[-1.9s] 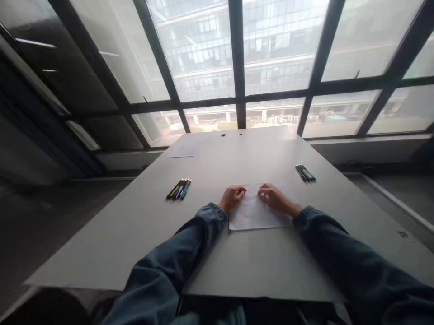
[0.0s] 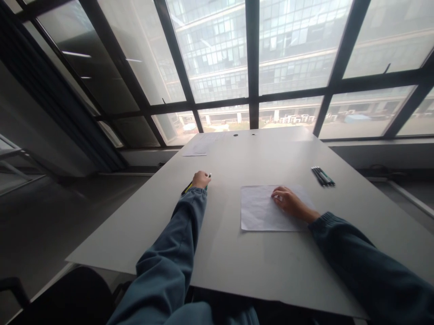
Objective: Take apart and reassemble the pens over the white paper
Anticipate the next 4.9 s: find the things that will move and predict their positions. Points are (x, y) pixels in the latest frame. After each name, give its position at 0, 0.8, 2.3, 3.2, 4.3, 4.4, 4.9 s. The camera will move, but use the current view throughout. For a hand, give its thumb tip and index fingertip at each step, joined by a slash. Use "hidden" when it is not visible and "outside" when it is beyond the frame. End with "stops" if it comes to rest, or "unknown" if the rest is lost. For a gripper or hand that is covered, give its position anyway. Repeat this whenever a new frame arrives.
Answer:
left hand: (210, 180)/(208, 177) (261, 182)/(258, 181) (257, 184)/(257, 183) stops
right hand: (275, 199)/(271, 199) (284, 185)/(281, 183) (287, 184)/(287, 183) stops

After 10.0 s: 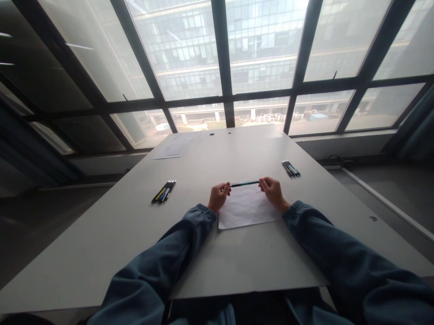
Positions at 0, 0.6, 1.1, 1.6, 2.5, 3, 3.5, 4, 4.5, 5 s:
left hand: (230, 182)/(230, 193) (229, 183)/(229, 195) (229, 183)/(229, 196) (231, 184)/(231, 194) (235, 188)/(234, 186) (234, 186)/(233, 187) (232, 187)/(234, 189) (231, 185)/(231, 195) (234, 187)/(232, 181) (233, 185)/(232, 188)

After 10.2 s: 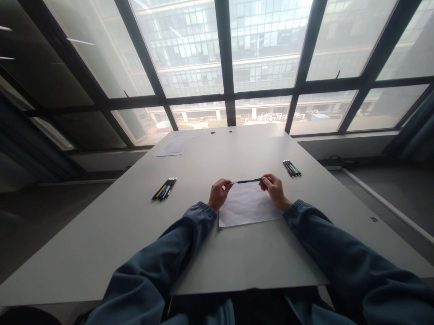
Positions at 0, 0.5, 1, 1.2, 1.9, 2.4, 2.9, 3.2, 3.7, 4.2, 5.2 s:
teal and black pen: (250, 181) (257, 177) (259, 174) (255, 178) (253, 182) (252, 185) (252, 184) stops
thin ink refill: (235, 182) (237, 181) (235, 177) (237, 180) (242, 191) (243, 193) (244, 192) (244, 189) stops
left hand: (233, 184)/(232, 186) (231, 182)/(230, 185) (229, 181)/(229, 185) (231, 182)/(231, 186) (237, 190)/(237, 191) (235, 192)/(237, 193) (236, 192)/(237, 193) (236, 190)/(236, 190) (237, 191)/(237, 191) (235, 191)/(235, 191) (223, 180)/(226, 176)
right hand: (263, 177)/(263, 179) (270, 174)/(270, 176) (272, 173)/(272, 174) (266, 176)/(266, 176) (262, 180)/(263, 182) (263, 184)/(264, 185) (264, 183)/(263, 183) (252, 188)/(251, 190) (252, 190)/(252, 192) (257, 186)/(256, 188) (263, 180)/(259, 177)

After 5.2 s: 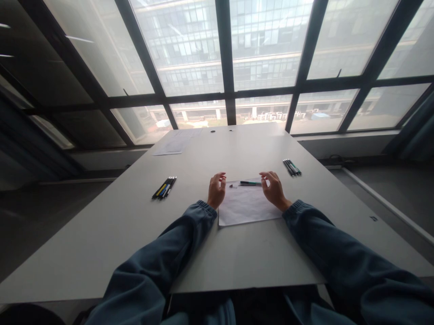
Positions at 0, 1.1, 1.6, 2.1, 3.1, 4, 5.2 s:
left hand: (224, 179)/(226, 175) (233, 188)/(236, 186) (233, 190)/(236, 190) (233, 190)/(234, 191) (235, 185)/(235, 186) (236, 186)/(236, 187) (239, 190)/(240, 188)
right hand: (264, 179)/(259, 175) (255, 188)/(252, 188) (255, 187)/(253, 188) (256, 189)/(255, 191) (255, 185)/(254, 188) (254, 185)/(254, 189) (250, 191)/(250, 194)

